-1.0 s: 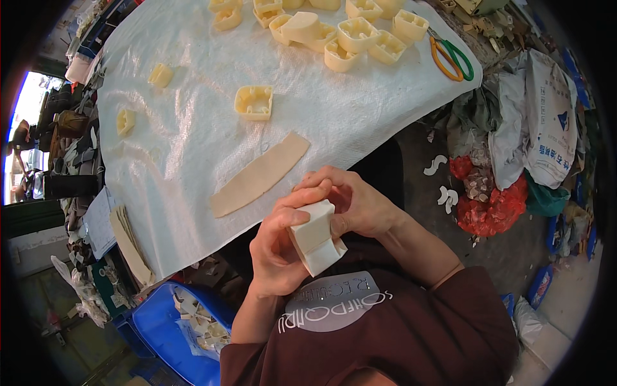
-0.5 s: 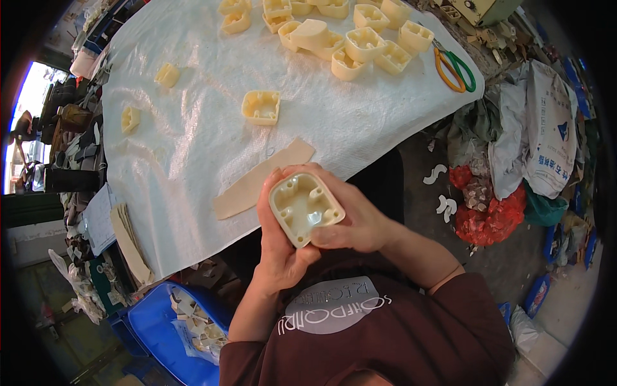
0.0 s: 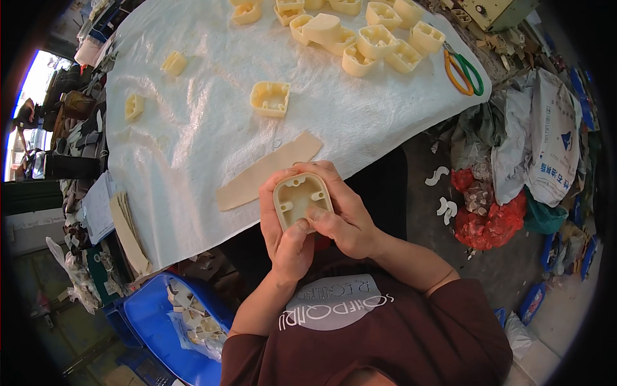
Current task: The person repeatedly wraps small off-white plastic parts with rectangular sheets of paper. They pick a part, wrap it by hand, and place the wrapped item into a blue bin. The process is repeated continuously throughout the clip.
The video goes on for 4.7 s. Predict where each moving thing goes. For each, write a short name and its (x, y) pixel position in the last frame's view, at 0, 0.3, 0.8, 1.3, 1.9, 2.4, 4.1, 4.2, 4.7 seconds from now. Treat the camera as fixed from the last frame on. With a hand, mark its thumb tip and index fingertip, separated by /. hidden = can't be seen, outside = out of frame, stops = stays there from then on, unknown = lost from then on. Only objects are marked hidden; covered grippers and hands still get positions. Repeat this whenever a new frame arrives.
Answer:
off-white plastic part wrapped in beige sheet: (303, 203) (303, 204) (299, 210) (308, 226) (293, 210) (297, 213) (328, 235) (328, 237) (317, 207)
left hand: (302, 226)/(286, 167) (266, 224)/(284, 165) (276, 214)/(292, 172) (253, 208)/(298, 170) (268, 193)/(279, 161) (272, 194)/(289, 165) (326, 238)/(326, 187) (324, 232)/(326, 188) (324, 219)/(321, 179)
right hand: (311, 219)/(296, 168) (303, 247)/(296, 168) (301, 252)/(294, 180) (324, 196)/(296, 190) (310, 213)/(286, 176) (307, 219)/(295, 180) (316, 200)/(307, 213) (317, 210)/(311, 216) (326, 196)/(305, 178)

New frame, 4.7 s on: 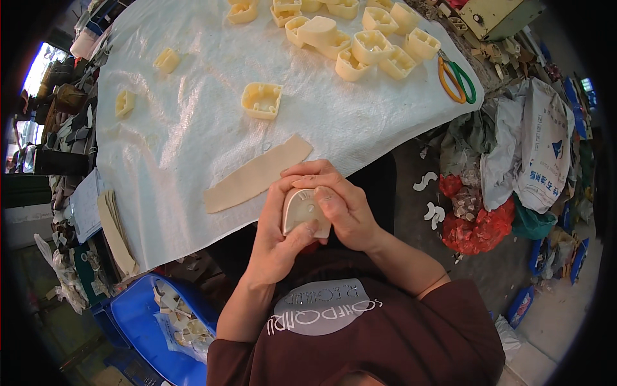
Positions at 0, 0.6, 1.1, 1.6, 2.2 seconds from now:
off-white plastic part wrapped in beige sheet: (306, 211) (267, 219) (166, 272) (162, 312) hidden
beige wrapping strip: (258, 174) (258, 174) (247, 182) (250, 175) (254, 166)
left hand: (313, 223)/(310, 183) (282, 224)/(259, 203) (143, 273)/(174, 248) (165, 306)/(151, 311) (280, 224)/(274, 198)
right hand: (315, 201)/(294, 181) (312, 210)/(282, 167) (261, 201)/(255, 185) (254, 178)/(250, 175) (269, 146)/(260, 137)

